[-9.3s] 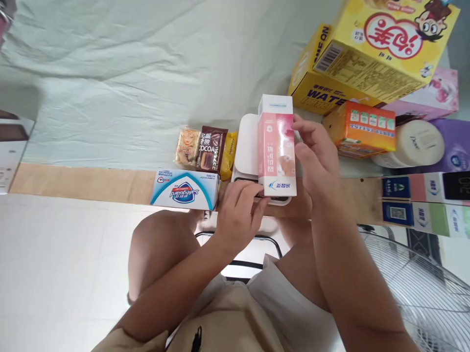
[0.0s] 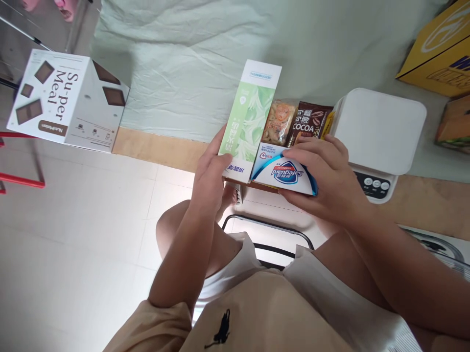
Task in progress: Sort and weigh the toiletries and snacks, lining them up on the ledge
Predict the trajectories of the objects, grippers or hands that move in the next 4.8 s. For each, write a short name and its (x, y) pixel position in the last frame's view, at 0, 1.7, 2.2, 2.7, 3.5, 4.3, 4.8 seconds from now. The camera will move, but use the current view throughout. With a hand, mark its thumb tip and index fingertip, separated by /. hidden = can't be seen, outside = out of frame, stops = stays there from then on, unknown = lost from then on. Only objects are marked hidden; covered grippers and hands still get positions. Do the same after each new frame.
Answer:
green toothpaste box: hidden hidden hidden (469, 156) (442, 120) (238, 96) (112, 81)

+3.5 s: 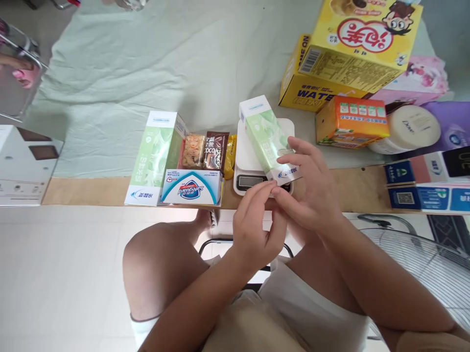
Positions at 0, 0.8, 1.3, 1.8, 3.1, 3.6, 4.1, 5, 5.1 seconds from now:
green toothpaste box: (268, 140) (113, 150) outside (133, 168) (133, 161) stops
silver R&O toothpaste box: (457, 159) (457, 159) (457, 159) (457, 159) (457, 159) (457, 159) (457, 159) outside outside
left hand: (274, 203)/(283, 185) (47, 150)/(82, 155) (12, 160)/(21, 153) (132, 164)/(129, 158) (108, 164)/(91, 145) unknown

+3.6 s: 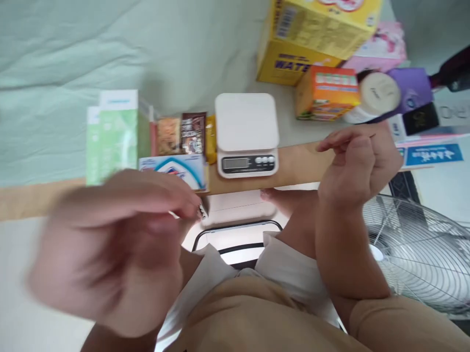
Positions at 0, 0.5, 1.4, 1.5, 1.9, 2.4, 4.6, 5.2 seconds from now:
silver R&O toothpaste box: (435, 115) (435, 115) (443, 119) (445, 122) (379, 102) (266, 119) (69, 151) (94, 162)
right hand: (353, 140)/(324, 148) (462, 160)/outside (434, 149)/outside (449, 152)/outside (423, 157)/outside (270, 147)/(268, 119) (84, 101)/(29, 87) (64, 119)/(49, 125)

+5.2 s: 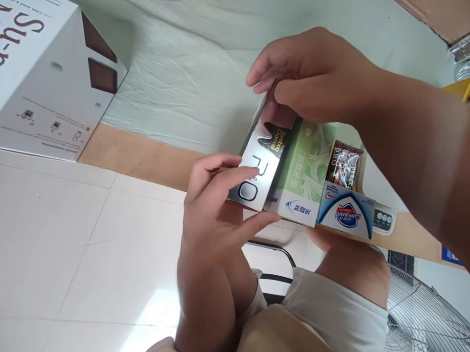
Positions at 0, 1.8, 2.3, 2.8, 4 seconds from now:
silver R&O toothpaste box: (263, 147) (278, 142) stops
right hand: (281, 94)/(247, 88) outside outside outside (433, 206)/(440, 175)

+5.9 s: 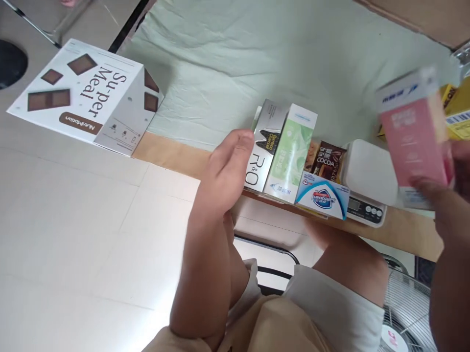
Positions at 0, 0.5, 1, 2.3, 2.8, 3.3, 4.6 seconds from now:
pink toothpaste box: hidden (236, 103) hidden (234, 132) stops
orange soap pack: (439, 168) (439, 168) (439, 168) (439, 168) (439, 168) (439, 168) (432, 203)
left hand: (243, 130)/(253, 140) (130, 121)/(139, 119) (192, 141)/(188, 137) (235, 162)/(219, 194) outside outside (469, 234)/outside

